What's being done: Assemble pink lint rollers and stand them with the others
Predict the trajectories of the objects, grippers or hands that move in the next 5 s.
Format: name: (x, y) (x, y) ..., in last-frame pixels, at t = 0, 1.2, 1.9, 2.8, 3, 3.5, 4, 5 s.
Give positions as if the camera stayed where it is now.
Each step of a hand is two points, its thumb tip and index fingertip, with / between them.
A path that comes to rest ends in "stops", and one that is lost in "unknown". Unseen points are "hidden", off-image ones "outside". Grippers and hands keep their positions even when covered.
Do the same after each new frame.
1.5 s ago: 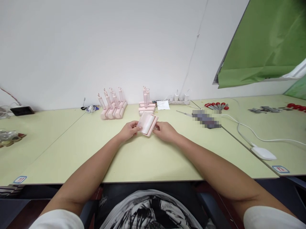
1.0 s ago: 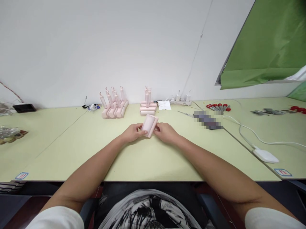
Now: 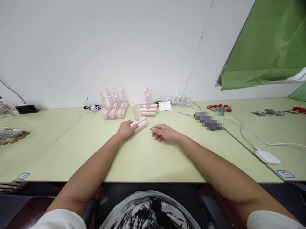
pink lint roller: (139, 123) (131, 109) stops
pink lint roller frame: (148, 110) (148, 110) (151, 109) (146, 120) (131, 115) (113, 110) (142, 123) (150, 133)
translucent roller cover: (148, 114) (148, 114) (150, 112) (152, 124) (156, 121) (133, 127) (132, 126) (127, 125)
white adhesive roll: hidden hidden hidden (153, 123) (138, 116) (122, 109) (152, 123) (154, 128)
clear roller handle: (148, 101) (148, 101) (148, 98) (134, 118) (120, 115) (103, 111) (128, 121) (138, 140)
pink heart-shaped handle cap: (148, 92) (148, 92) (147, 91) (125, 114) (115, 114) (90, 113) (116, 119) (129, 147)
left hand: (136, 125)/(135, 126) (132, 111)/(129, 109) (150, 101)/(146, 105) (143, 114)/(142, 122) (129, 108)/(129, 116) (110, 104)/(112, 113) (141, 115)/(142, 125) (149, 128)/(145, 132)
right hand: (151, 130)/(151, 132) (149, 136)/(147, 134) (149, 137)/(147, 135) (151, 127)/(153, 119) (156, 123)/(157, 116) (138, 129)/(139, 122) (149, 129)/(149, 123) (150, 130)/(152, 130)

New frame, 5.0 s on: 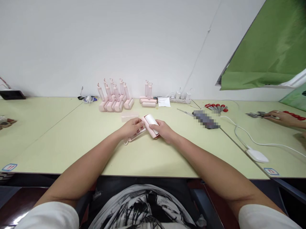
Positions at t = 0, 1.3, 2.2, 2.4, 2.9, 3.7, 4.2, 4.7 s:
pink lint roller frame: (149, 128) (149, 130) (147, 134) (144, 133) (146, 133) (144, 138) stops
white adhesive roll: (153, 123) (151, 123) (149, 127) (146, 126) (148, 124) (149, 126) (147, 125) (146, 124)
clear roller handle: (136, 135) (138, 139) (143, 149) (140, 148) (142, 145) (135, 148) stops
pink heart-shaped handle cap: (126, 141) (128, 149) (140, 166) (135, 165) (137, 160) (126, 161) stops
left hand: (148, 124)/(143, 127) (144, 121)/(142, 119) (143, 128)/(138, 123) (140, 128)/(136, 122) (143, 126)/(140, 123) (147, 126)/(146, 122) (145, 124)/(142, 119) (144, 124)/(142, 119)
right hand: (148, 125)/(150, 125) (148, 128)/(148, 126) (145, 130)/(145, 129) (143, 129)/(143, 129) (145, 126)/(147, 128) (151, 122)/(149, 119) (183, 113)/(193, 110) (187, 111)/(197, 110)

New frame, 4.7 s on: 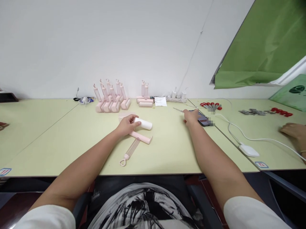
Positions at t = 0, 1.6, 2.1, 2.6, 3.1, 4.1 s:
left hand: (141, 123)/(139, 119) (141, 120)/(134, 117) (141, 121)/(134, 117) (140, 119)/(133, 117) (139, 116)/(132, 115) (142, 123)/(134, 118)
right hand: (183, 110)/(193, 109) (182, 111)/(192, 109) (181, 111)/(188, 108) (177, 108)/(180, 103) (149, 122)/(147, 118) (152, 124)/(149, 120)

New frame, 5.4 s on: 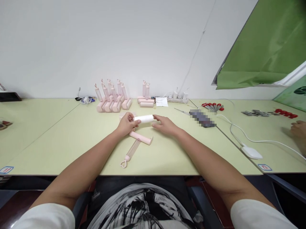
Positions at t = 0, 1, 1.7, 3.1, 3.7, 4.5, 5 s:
pink lint roller frame: (141, 138) (141, 138) (141, 138) (141, 138) (139, 137) (133, 126) (135, 127)
white adhesive roll: (144, 119) (164, 115) stops
clear roller handle: (133, 148) (133, 148) (133, 148) (133, 148) (128, 147) (143, 128) (144, 128)
round pink end cap: (154, 118) (155, 125) (154, 125) (141, 127) (143, 126) hidden hidden
round pink end cap: (133, 120) (136, 124) (136, 128) hidden hidden hidden hidden
left hand: (142, 121)/(133, 118) (139, 128)/(138, 125) (137, 129)/(138, 126) (133, 131)/(136, 129) (140, 132)/(140, 133) (140, 117)/(135, 122) (139, 124)/(146, 125)
right hand: (153, 125)/(150, 117) (163, 111)/(165, 104) (153, 121)/(149, 119) (147, 132)/(140, 130) (149, 127)/(143, 125) (145, 133)/(145, 132) (147, 133)/(147, 132)

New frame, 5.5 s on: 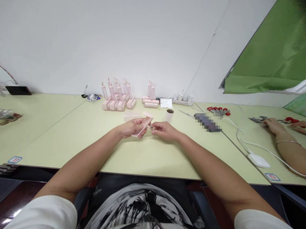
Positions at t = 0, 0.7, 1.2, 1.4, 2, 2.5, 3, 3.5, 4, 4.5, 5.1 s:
pink lint roller frame: (144, 127) (139, 127) (139, 126) (137, 127) (120, 103) (123, 108) (135, 121) (137, 120) (138, 119) (137, 120) (136, 120)
clear roller handle: (151, 127) (149, 126) (149, 127) (149, 128) (153, 119) (154, 121) (152, 121) (152, 123) (150, 123) (148, 122) (145, 130)
left hand: (148, 126)/(150, 126) (140, 127)/(144, 129) (141, 128)/(141, 130) (139, 129)/(139, 131) (123, 106)/(120, 109) (122, 111)/(122, 112) (134, 121)/(133, 120) (135, 119)/(137, 114) (136, 119)/(138, 112) (145, 124)/(148, 120) (151, 133)/(147, 132)
right hand: (151, 133)/(152, 132) (148, 132)/(148, 129) (148, 131)/(147, 128) (147, 132)/(147, 129) (154, 124)/(155, 122) (154, 126)/(154, 123) (152, 127)/(153, 125) (152, 128)/(152, 126) (152, 128)/(152, 126) (154, 121)/(152, 122) (149, 128)/(155, 135)

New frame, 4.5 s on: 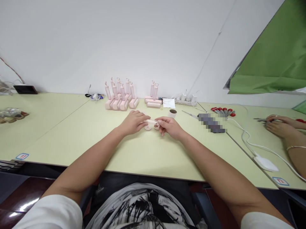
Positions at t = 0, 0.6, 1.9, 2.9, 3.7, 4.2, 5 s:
clear roller handle: (150, 122) (148, 130) (136, 120) (120, 119) (122, 116) (126, 116) hidden
pink heart-shaped handle cap: (158, 126) (155, 128) (156, 125) (131, 133) (136, 126) (137, 127) (139, 125)
left hand: (148, 123)/(150, 119) (153, 132)/(150, 132) (143, 120)/(142, 118) (125, 119)/(123, 114) (123, 115)/(121, 109) (128, 114)/(127, 107) (141, 125)/(140, 124)
right hand: (156, 121)/(154, 122) (152, 128)/(158, 134) (155, 126)/(155, 130) (131, 133)/(134, 138) (134, 127)/(135, 131) (135, 127)/(140, 132) (136, 127)/(141, 132)

